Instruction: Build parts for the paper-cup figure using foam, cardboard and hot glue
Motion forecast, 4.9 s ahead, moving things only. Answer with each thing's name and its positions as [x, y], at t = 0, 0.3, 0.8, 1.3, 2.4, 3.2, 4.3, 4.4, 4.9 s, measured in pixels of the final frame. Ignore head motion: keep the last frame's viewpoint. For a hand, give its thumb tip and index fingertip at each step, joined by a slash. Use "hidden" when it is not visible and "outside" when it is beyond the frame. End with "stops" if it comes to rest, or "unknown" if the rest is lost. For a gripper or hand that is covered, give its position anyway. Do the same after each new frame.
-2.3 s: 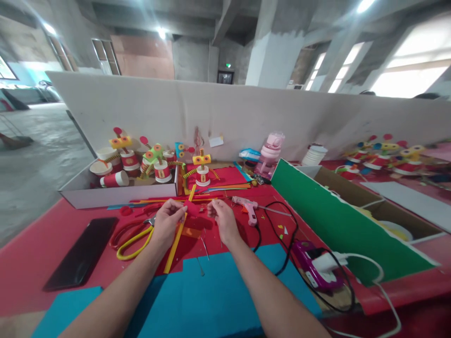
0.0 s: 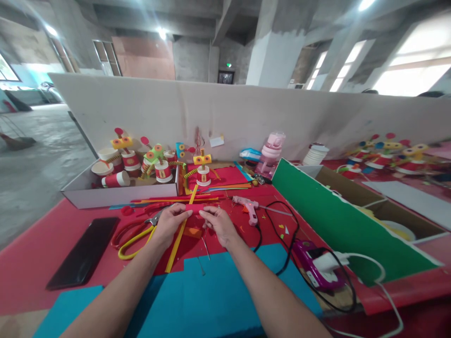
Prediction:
right hand: [199, 211]/[199, 213] [199, 210]/[198, 212] [200, 210]/[198, 212] [199, 212]/[201, 212] [200, 209]/[205, 218] [211, 201]/[206, 203] [200, 208]/[201, 206] [202, 206]/[202, 205] [202, 205]/[200, 210]

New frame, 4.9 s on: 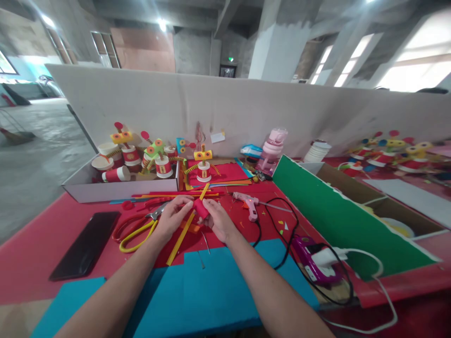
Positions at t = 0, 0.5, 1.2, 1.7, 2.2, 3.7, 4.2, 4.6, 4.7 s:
red foam-wrapped tube: [201, 208] [197, 201] [199, 205] [199, 204] [199, 203] [217, 194] [206, 201] [214, 196] [212, 194]
scissors with yellow and red handles: [141, 227] [141, 227] [141, 227] [141, 227] [141, 227] [141, 227] [148, 225] [157, 217] [158, 217]
left hand: [193, 204]/[196, 204] [190, 201]/[194, 200] [195, 205]/[199, 206] [195, 205]/[197, 208] [195, 205]/[196, 207] [176, 192]/[177, 193] [141, 230]/[147, 216] unknown
right hand: [203, 200]/[201, 205] [213, 194]/[208, 202] [200, 204]/[201, 211] [201, 203]/[202, 207] [204, 201]/[203, 205] [215, 194]/[218, 190] [213, 196]/[209, 197] [219, 190]/[218, 193] [218, 189]/[218, 192]

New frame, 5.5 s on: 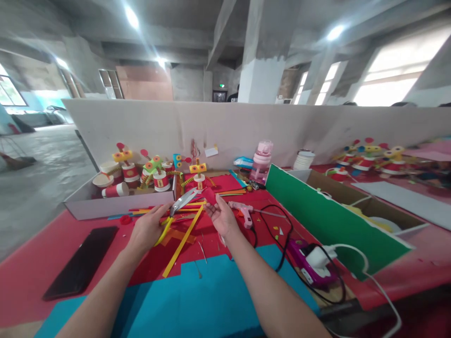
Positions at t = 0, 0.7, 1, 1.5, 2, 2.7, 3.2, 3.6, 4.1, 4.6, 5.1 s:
scissors with yellow and red handles: [173, 210] [174, 214] [177, 215] [174, 214] [174, 217] stops
left hand: [168, 218]/[173, 203] [167, 220]/[174, 203] [172, 222]/[177, 205] [166, 222]/[174, 204] [166, 223]/[174, 206] [170, 222]/[176, 207] [171, 224]/[178, 209] [172, 223]/[179, 209] [174, 224]/[180, 210] [176, 224]/[181, 211] [178, 225]/[183, 214]
right hand: [217, 195]/[218, 199] [217, 197]/[217, 203] [217, 196]/[218, 200] [214, 197]/[215, 199] [213, 198]/[214, 201] [212, 200]/[214, 196] [209, 201]/[213, 196] [208, 201]/[213, 195] [206, 204]/[211, 195] stops

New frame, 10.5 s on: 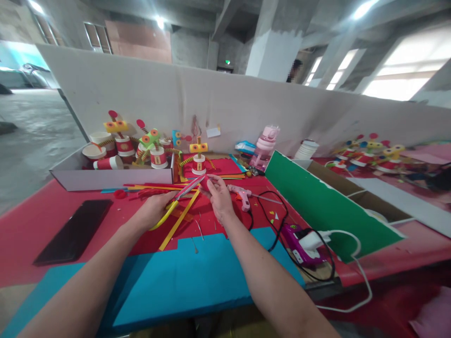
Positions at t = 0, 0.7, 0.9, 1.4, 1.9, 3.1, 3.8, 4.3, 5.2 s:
scissors with yellow and red handles: [176, 199] [177, 199] [177, 199] [177, 199] [178, 199] [167, 188] [168, 189] [166, 184] [177, 197]
left hand: [176, 204]/[183, 195] [177, 205]/[183, 196] [178, 205]/[184, 196] [181, 206]/[184, 197] [182, 206]/[183, 200] [169, 195]/[171, 180] [165, 196]/[169, 179] [164, 193]/[165, 176] [174, 202]/[180, 190]
right hand: [208, 181]/[210, 177] [206, 182]/[208, 177] [206, 183]/[209, 177] [206, 183]/[209, 177] [207, 183]/[210, 176] [218, 178]/[217, 176] [215, 179]/[215, 180] [206, 184]/[209, 181] [216, 177]/[216, 180]

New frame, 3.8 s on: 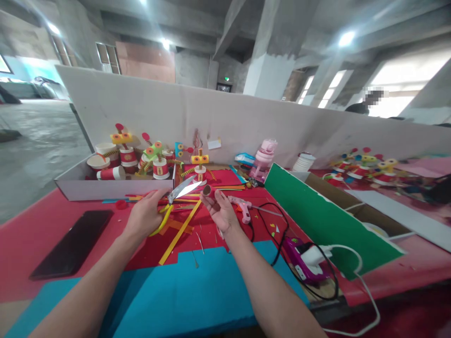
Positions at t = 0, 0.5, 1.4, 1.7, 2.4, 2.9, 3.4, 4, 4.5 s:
scissors with yellow and red handles: [170, 201] [169, 195] [179, 209] stops
left hand: [167, 207]/[171, 190] [166, 204]/[167, 188] [175, 214]/[181, 201] [174, 215]/[182, 202] [176, 217]/[183, 205] [176, 215]/[183, 203] [177, 217]/[185, 206] [179, 218]/[185, 206] [183, 219]/[187, 209]
right hand: [217, 191]/[216, 192] [207, 196]/[210, 193] [217, 190]/[217, 192] [216, 189]/[216, 192] [214, 191]/[215, 193] [214, 191]/[215, 192] [210, 192]/[213, 192] stops

